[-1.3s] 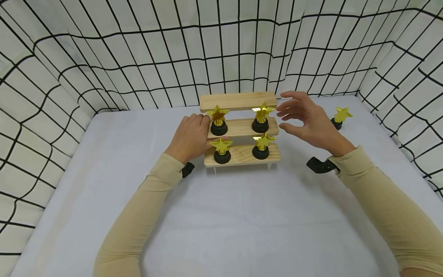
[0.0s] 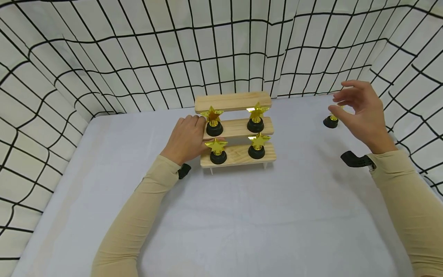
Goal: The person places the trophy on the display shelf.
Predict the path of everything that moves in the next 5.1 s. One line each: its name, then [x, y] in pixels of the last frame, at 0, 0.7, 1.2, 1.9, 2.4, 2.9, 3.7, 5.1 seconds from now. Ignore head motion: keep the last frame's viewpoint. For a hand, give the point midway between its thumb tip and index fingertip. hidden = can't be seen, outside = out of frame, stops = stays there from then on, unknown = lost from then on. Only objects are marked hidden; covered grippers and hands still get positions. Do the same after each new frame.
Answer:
right hand: [325, 97] [337, 100] [334, 105] [328, 108] [326, 110] [325, 113] stops

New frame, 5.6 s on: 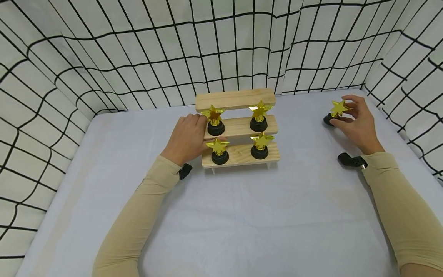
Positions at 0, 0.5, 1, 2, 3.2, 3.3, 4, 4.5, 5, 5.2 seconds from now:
gold star trophy with black base: [335, 114] [335, 111] [331, 104] [328, 90] [294, 80] [292, 79] [272, 76] [261, 78] [249, 83] [245, 84]
right hand: [326, 109] [325, 106] [322, 103] [320, 87] [287, 77] [284, 76] [265, 74] [254, 76] [240, 80] [237, 82]

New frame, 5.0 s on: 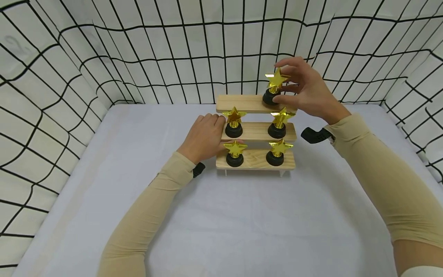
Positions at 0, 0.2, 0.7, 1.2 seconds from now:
gold star trophy with black base: [274, 88] [271, 89] [264, 91] [263, 90]
right hand: [265, 84] [262, 85] [255, 87] [253, 87]

